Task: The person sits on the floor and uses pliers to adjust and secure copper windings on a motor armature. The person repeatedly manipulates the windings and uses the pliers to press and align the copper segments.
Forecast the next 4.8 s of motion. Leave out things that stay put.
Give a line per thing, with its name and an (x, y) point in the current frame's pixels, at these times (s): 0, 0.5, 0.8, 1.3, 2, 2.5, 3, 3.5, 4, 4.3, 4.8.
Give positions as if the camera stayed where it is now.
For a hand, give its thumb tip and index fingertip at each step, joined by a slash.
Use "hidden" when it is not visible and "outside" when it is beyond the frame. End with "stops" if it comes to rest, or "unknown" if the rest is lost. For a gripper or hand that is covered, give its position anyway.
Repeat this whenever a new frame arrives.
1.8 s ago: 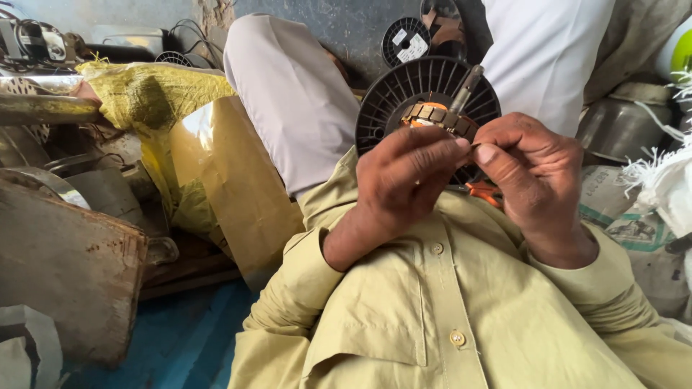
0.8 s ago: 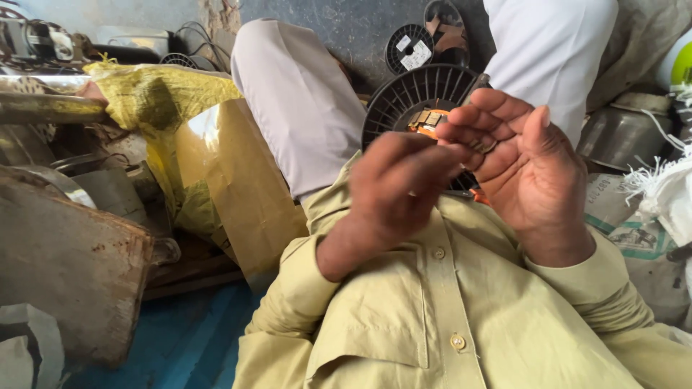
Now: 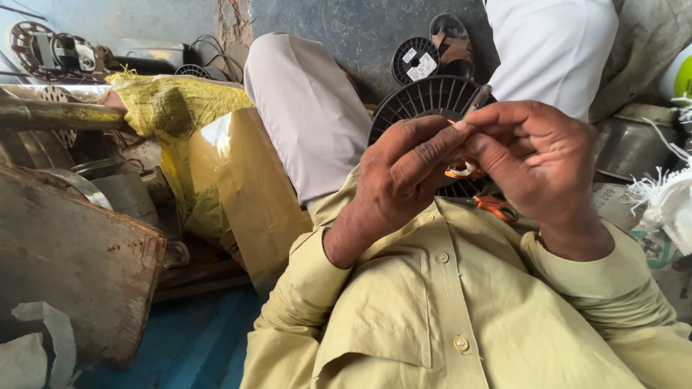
copper-wound motor armature with shaft: (458, 157) (458, 157) (458, 157) (455, 134) (459, 136) (456, 135) (457, 129) (457, 138) (458, 138) (458, 135) (452, 132)
small tan insulation paper strip: (454, 124) (462, 143) (464, 130) hidden hidden hidden hidden (447, 138) (447, 139) hidden hidden
left hand: (455, 152)/(465, 123) (456, 152)/(451, 136) (456, 158)/(456, 131) (446, 167)/(449, 144) (441, 173)/(452, 143) (453, 165)/(456, 137) (455, 165)/(457, 143) (441, 165)/(448, 141) (449, 159)/(448, 141) (442, 160)/(450, 139) (461, 166)/(456, 155)
right hand: (475, 136)/(474, 120) (472, 141)/(474, 136) (479, 126)/(479, 129) (464, 152)/(463, 118) (469, 165)/(467, 126) (468, 163)/(466, 125) (473, 163)/(469, 126) (477, 162)/(475, 128) (473, 163)/(471, 129) stops

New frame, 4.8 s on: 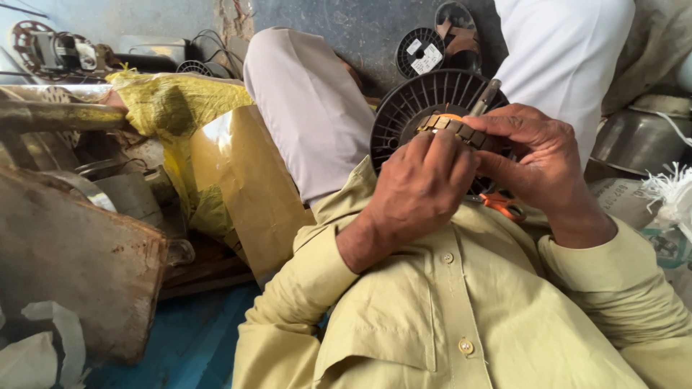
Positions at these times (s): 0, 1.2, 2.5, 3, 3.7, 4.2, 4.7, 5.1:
copper-wound motor armature with shaft: (455, 133) (458, 147) (455, 142) (455, 142) (460, 136) (451, 144) stops
small tan insulation paper strip: hidden (468, 138) hidden hidden hidden hidden (472, 148) (468, 157)
left hand: (464, 166)/(459, 156) (458, 149)/(458, 133) (446, 150)/(444, 142) (449, 167)/(451, 143) (450, 176)/(459, 147) (427, 153)/(427, 144) (461, 169)/(461, 147) (461, 163)/(459, 147)
right hand: (475, 161)/(474, 124) (478, 146)/(477, 126) (478, 157)/(474, 128) (479, 160)/(476, 131) (485, 158)/(483, 128) (480, 155)/(499, 116) (487, 146)/(484, 131) (476, 158)/(477, 144)

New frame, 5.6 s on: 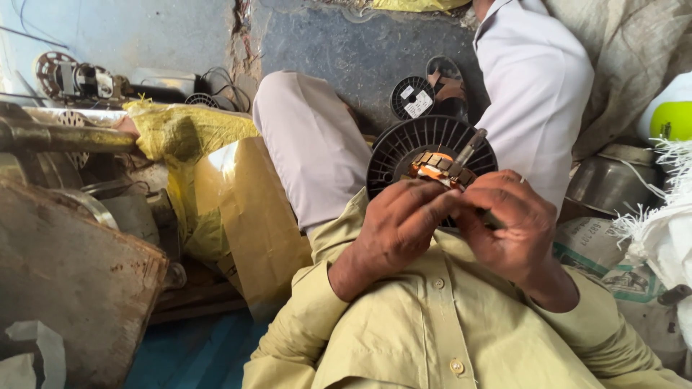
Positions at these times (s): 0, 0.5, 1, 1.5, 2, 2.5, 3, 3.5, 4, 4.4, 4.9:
copper-wound motor armature with shaft: (444, 173) (455, 173) (457, 172) (456, 173) (455, 171) (422, 199) (445, 170) (451, 157) (448, 162) stops
small tan insulation paper strip: (451, 181) (444, 177) (449, 176) (449, 175) hidden hidden hidden hidden (443, 168) stops
left hand: (444, 209)/(455, 192) (435, 179)/(433, 170) (449, 193)/(444, 173) (444, 189)/(446, 173) (428, 184)/(433, 173) (409, 164)/(409, 158) (383, 168)/(381, 160) (429, 186)/(431, 180) (434, 203)/(437, 193) (430, 175)/(430, 170) (434, 179)/(434, 166)
right hand: (458, 203)/(464, 194) (458, 194)/(463, 157) (459, 194)/(462, 163) (457, 197)/(461, 165) (460, 194)/(463, 165) (435, 214)/(435, 169) (431, 191)/(443, 161) (460, 168)/(443, 149) (453, 174)/(444, 154) stops

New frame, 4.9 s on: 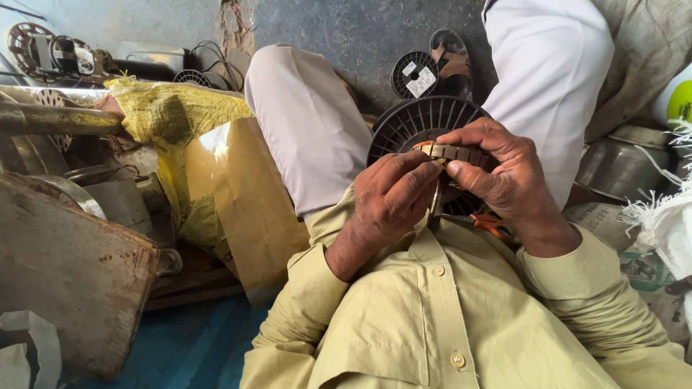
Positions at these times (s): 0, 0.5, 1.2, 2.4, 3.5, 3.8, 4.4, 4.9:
copper-wound motor armature with shaft: (452, 156) (451, 157) (449, 168) (450, 141) (450, 167) stops
small tan insulation paper strip: (421, 195) (421, 195) (421, 195) hidden (439, 174) (442, 172) hidden hidden
left hand: (436, 172)/(437, 160) (447, 189)/(447, 164) (408, 154)/(410, 150) (417, 192)/(419, 179) (437, 184)/(437, 171) (436, 189)/(442, 173) (441, 197)/(446, 170) (442, 201)/(446, 179)
right hand: (452, 169)/(444, 145) (450, 171)/(442, 148) (443, 181)/(442, 154) (459, 133)/(452, 111) (437, 182)/(449, 148) (439, 183)/(449, 147) stops

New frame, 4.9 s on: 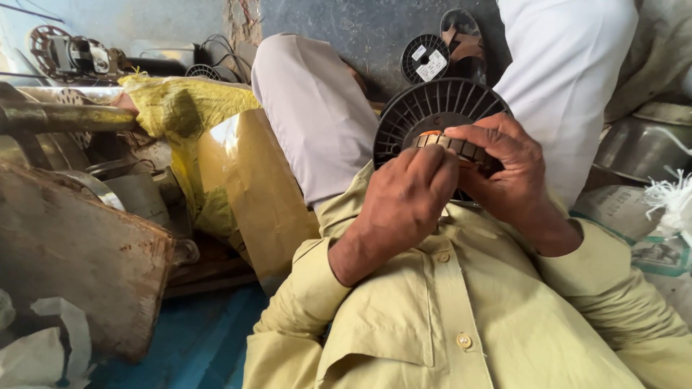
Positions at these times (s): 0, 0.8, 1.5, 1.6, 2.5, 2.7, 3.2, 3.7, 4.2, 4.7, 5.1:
copper-wound motor armature with shaft: (455, 148) (464, 166) (465, 170) (465, 170) (465, 170) (465, 170) (465, 170) (465, 170) (465, 170) (465, 170) (466, 159)
orange-handled cutting pliers: hidden hidden (487, 215) (488, 214) (513, 166) (511, 166) (514, 169) (526, 210) (527, 226) stops
small tan insulation paper strip: hidden hidden (508, 109) (508, 104) (508, 109) (507, 106) (509, 119) (516, 114) (522, 126) (525, 115) (501, 84)
left hand: (448, 184)/(452, 161) (500, 102)/(510, 88) (492, 104)/(497, 78) (491, 104)/(495, 76) (492, 112)/(486, 78) (494, 109)/(486, 76) (495, 117)/(489, 84) (498, 116)/(504, 102) (502, 129)/(509, 117) (510, 126)/(516, 112) (490, 90)/(496, 84)
right hand: (452, 166)/(453, 131) (482, 192)/(493, 146) (499, 231)/(485, 208) (498, 228)/(486, 202) (506, 196)/(508, 144) (504, 196)/(507, 144) (513, 182)/(509, 144) (526, 223)/(533, 214) (547, 160)/(566, 137) (529, 120)/(541, 112) (476, 169)/(486, 114)

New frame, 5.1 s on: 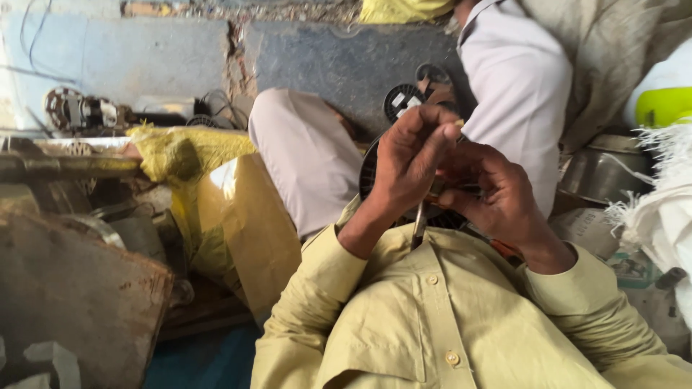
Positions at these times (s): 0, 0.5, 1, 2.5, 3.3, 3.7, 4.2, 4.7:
copper-wound motor armature with shaft: (438, 188) (426, 186) stops
small tan insulation paper strip: (458, 124) (437, 161) (416, 195) hidden (418, 192) (402, 191) (386, 189) (404, 190)
left hand: (451, 129)/(455, 124) (392, 197)/(388, 184) (414, 209)/(413, 196) (417, 220)/(423, 196) (415, 215)/(419, 198) (416, 216)/(420, 199) (373, 195)/(368, 183) (404, 196)/(398, 192)
right hand: (447, 196)/(451, 148) (437, 195)/(427, 174) (434, 198)/(424, 176) (433, 207)/(426, 173) (435, 205)/(426, 174) (432, 205)/(425, 177) (417, 205)/(419, 172) (419, 198)/(420, 171)

